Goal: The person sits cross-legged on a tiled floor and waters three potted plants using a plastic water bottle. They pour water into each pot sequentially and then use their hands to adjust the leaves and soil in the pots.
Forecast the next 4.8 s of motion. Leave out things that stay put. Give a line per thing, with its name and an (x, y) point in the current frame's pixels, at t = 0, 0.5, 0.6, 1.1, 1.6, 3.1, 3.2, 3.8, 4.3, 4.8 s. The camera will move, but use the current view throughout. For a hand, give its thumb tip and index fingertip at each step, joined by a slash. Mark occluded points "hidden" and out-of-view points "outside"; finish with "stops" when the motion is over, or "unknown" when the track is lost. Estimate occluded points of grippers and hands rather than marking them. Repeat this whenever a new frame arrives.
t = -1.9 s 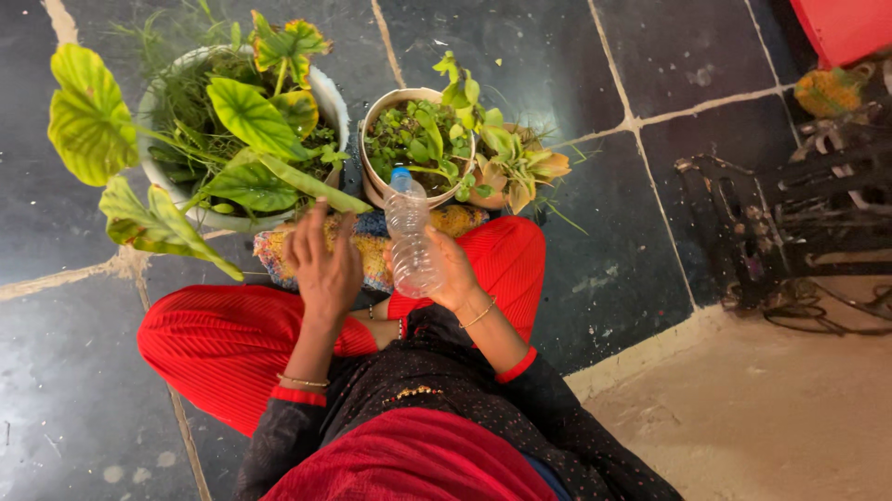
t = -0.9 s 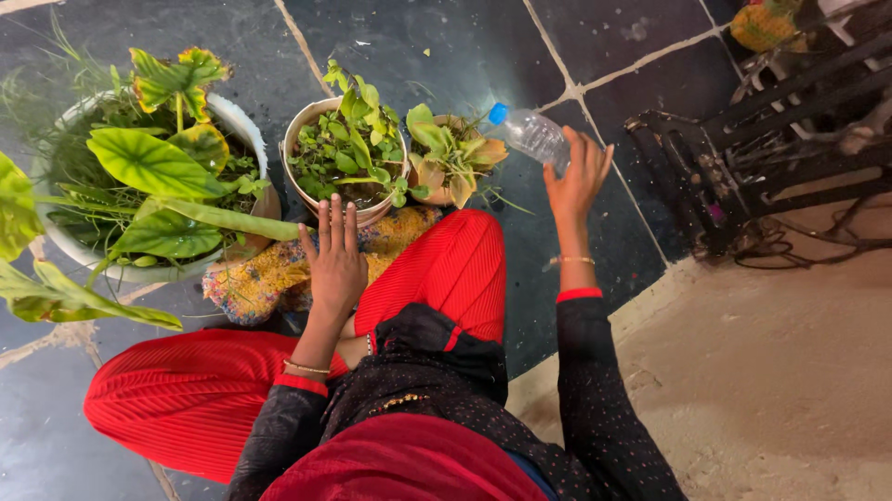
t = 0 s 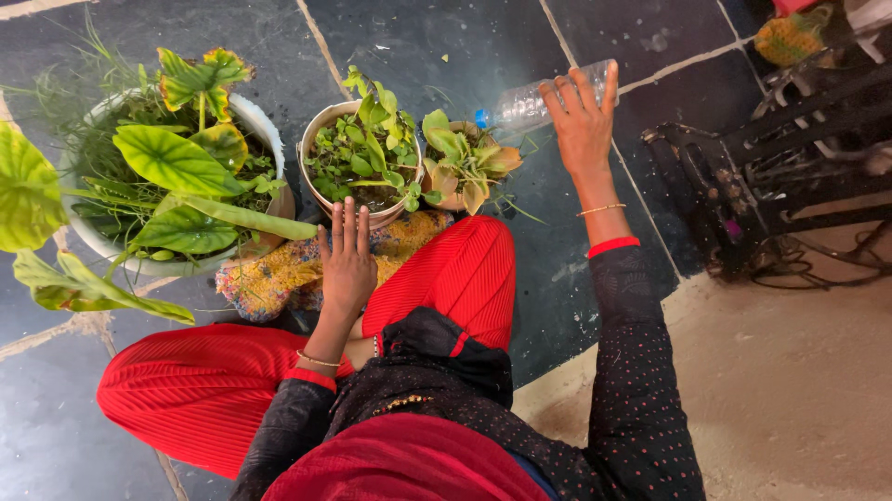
clear plastic bottle with blue cap: (544, 102) (558, 118) (559, 135) (418, 188) (285, 190) (358, 187) (386, 207) (402, 191) (407, 170) (470, 149)
left hand: (365, 254)/(361, 206) (364, 254)/(360, 208) (364, 256)/(360, 209) (267, 274)/(235, 243) (242, 284)/(203, 260) (241, 291)/(206, 264) (254, 296)/(228, 269) (355, 258)/(348, 213) (349, 255)/(349, 211) (347, 254)/(349, 212)
right hand: (559, 105)/(547, 87) (539, 159)/(573, 122) (536, 174)/(569, 143) (388, 217)/(446, 179) (328, 212)/(303, 163) (390, 227)/(389, 172) (416, 236)/(413, 187) (438, 214)/(422, 173) (445, 169)/(412, 145) (479, 183)/(499, 131)

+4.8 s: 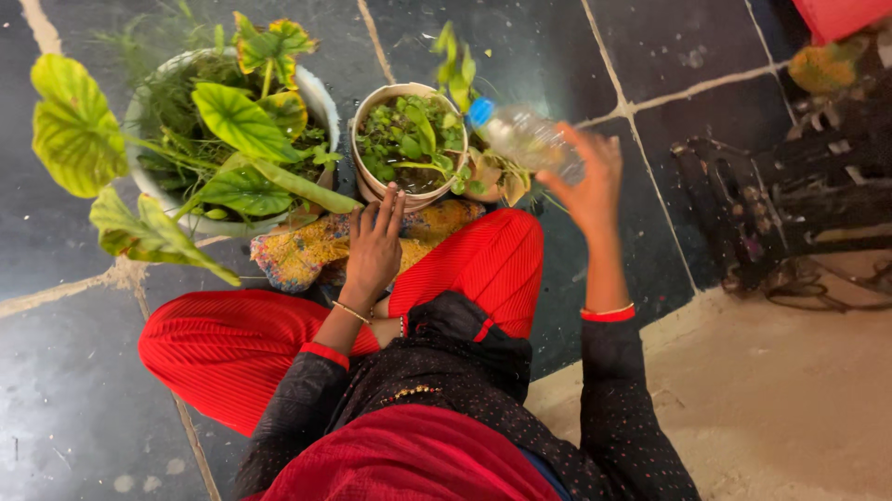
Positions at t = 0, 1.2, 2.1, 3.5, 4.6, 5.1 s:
clear plastic bottle with blue cap: (530, 142) (585, 111) (527, 119) (349, 133) (600, 255) (572, 262)
left hand: (390, 236)/(399, 193) (403, 232)/(407, 191) (387, 263)/(389, 225) (305, 259)/(269, 229) (236, 135)/(142, 109) (237, 204)/(234, 176)
right hand: (534, 176)/(561, 127) (608, 109)/(593, 96) (524, 164)/(556, 101) (381, 157)/(356, 104) (573, 245)/(610, 249) (644, 227)/(709, 242)

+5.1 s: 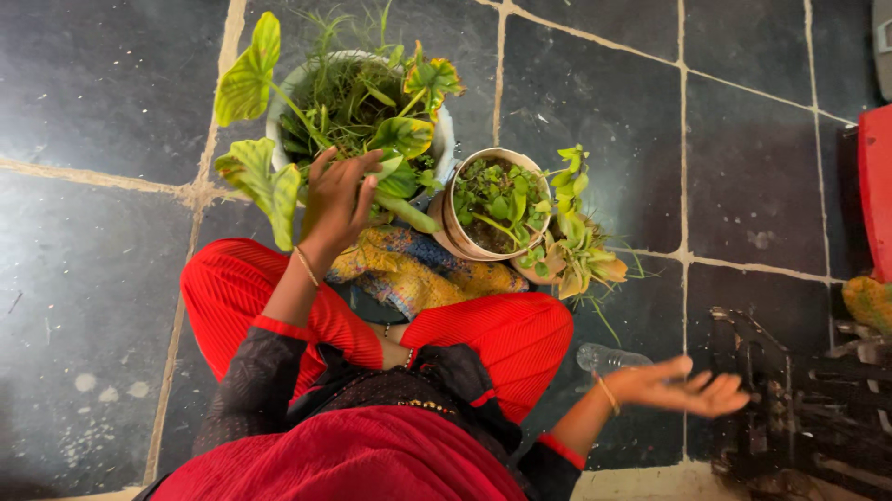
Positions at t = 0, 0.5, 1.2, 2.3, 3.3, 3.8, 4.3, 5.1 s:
left hand: (371, 177)/(379, 155) (379, 192)/(382, 176) (375, 194)/(380, 181) (384, 183)/(377, 163) (378, 171)/(332, 145) (383, 180)/(342, 154) (383, 187)/(342, 158) (343, 173)/(361, 103)
right hand: (693, 359)/(747, 400) (427, 152)/(406, 128) (417, 173)/(407, 130) (421, 144)/(404, 114) (427, 170)/(415, 143) (369, 123)/(333, 95) (369, 101)/(364, 68) (369, 152)/(360, 141)

